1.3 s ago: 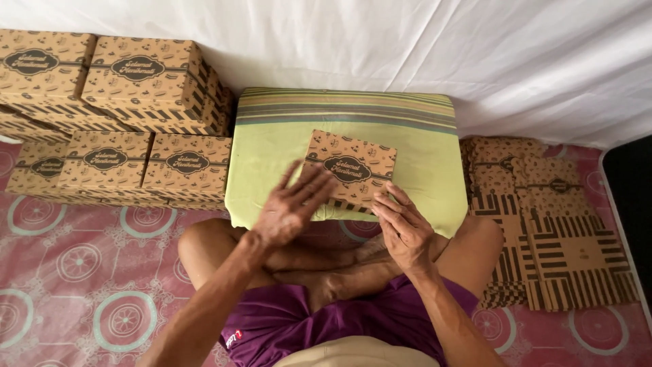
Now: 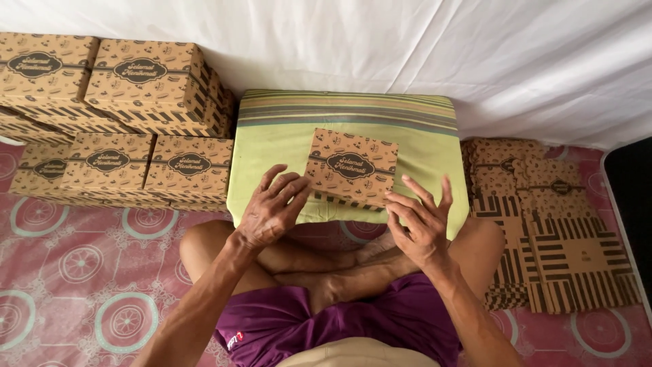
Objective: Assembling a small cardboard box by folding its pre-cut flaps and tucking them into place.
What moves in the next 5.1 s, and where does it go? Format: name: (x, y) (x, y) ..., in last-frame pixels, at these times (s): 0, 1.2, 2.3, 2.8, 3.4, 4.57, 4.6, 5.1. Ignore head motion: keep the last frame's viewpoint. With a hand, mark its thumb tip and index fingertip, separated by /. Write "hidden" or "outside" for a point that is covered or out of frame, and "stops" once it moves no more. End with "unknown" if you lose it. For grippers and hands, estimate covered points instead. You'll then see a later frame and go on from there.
small patterned brown cardboard box: (350, 168) (356, 174) (352, 174) (353, 174) (350, 178) (341, 183) stops
left hand: (305, 190)/(311, 187) (317, 161)/(305, 173) (347, 144)/(351, 128) (355, 139)/(355, 143) (318, 138)/(318, 139) (366, 137)/(368, 138) stops
right hand: (392, 206)/(385, 207) (319, 205)/(329, 140) (370, 155)/(378, 128) (373, 142)/(371, 143) (409, 168)/(411, 164) (376, 148)/(376, 149) (376, 148)/(377, 149) (396, 182)/(398, 184)

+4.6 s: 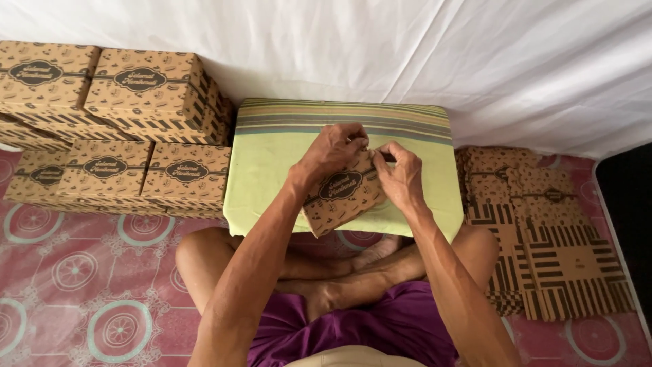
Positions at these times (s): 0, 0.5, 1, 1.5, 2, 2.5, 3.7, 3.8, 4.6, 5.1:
left hand: (366, 143)/(369, 144) (368, 144)/(372, 144) (368, 144)/(374, 146) (370, 158)/(380, 163) (363, 138)/(369, 144) (365, 147)/(365, 149) (350, 195)/(359, 165) (355, 216)/(361, 184) (314, 223)/(320, 199) (318, 239)/(296, 210)
right hand: (376, 154)/(377, 156) (395, 188)/(397, 190) (389, 174)/(389, 176) (385, 167)/(380, 174) (388, 167)/(383, 175) (372, 160)/(372, 163) (370, 218)/(369, 173) (366, 213)/(357, 180) (387, 201)/(377, 186) (371, 214)/(379, 190)

